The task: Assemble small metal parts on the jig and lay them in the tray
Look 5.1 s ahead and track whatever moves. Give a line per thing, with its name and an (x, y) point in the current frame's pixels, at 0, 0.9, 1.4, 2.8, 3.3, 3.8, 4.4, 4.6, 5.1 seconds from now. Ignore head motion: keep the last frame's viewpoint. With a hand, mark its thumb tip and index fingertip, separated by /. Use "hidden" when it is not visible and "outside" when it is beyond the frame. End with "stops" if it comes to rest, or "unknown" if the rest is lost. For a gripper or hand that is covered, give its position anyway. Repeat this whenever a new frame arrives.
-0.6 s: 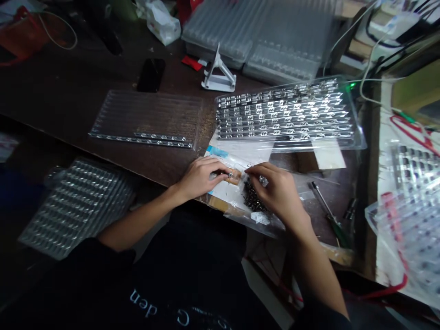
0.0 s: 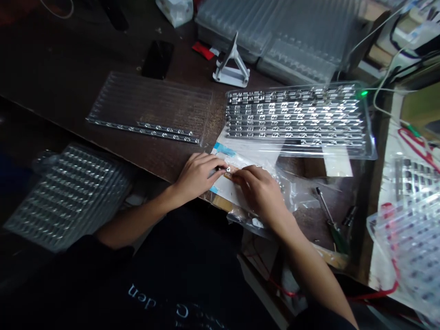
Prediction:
small shiny metal part: (228, 170) (243, 175) (242, 175) (187, 130) (192, 134) stops
small shiny metal part: hidden hidden hidden hidden (294, 134) (271, 156) (238, 174) (237, 174) (227, 168)
left hand: (226, 170)/(227, 168) (246, 177)/(244, 176) (245, 177)/(243, 177) (188, 129)/(190, 130) (295, 140)/(298, 138) (268, 156)/(272, 156) (236, 174)/(236, 174) (237, 175)/(237, 175) (223, 170)/(225, 167)
right hand: (240, 178)/(233, 176) (266, 190)/(256, 190) (266, 189)/(256, 188) (260, 188)/(257, 183) (263, 189)/(261, 193) (267, 183)/(258, 182) (263, 177)/(254, 176) (255, 177)/(248, 175) (241, 178)/(232, 174)

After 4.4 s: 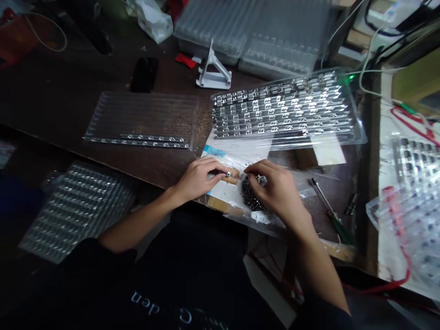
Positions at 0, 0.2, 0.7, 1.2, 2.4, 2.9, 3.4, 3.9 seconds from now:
small shiny metal part: (228, 173) (227, 174) (217, 169) (235, 174) (224, 171) (182, 144) (175, 135) (182, 141)
left hand: (225, 174)/(226, 174) (226, 175)/(227, 174) (213, 171)/(215, 168) (235, 177)/(233, 175) (221, 172)/(219, 161) (181, 144)/(183, 142) (173, 135)/(177, 134) (179, 137)/(182, 138)
right hand: (251, 174)/(243, 174) (244, 175)/(238, 174) (231, 177)/(223, 175) (247, 166)/(248, 169) (238, 170)/(236, 167) (234, 178)/(223, 176) (247, 177)/(234, 171) (267, 195)/(268, 190)

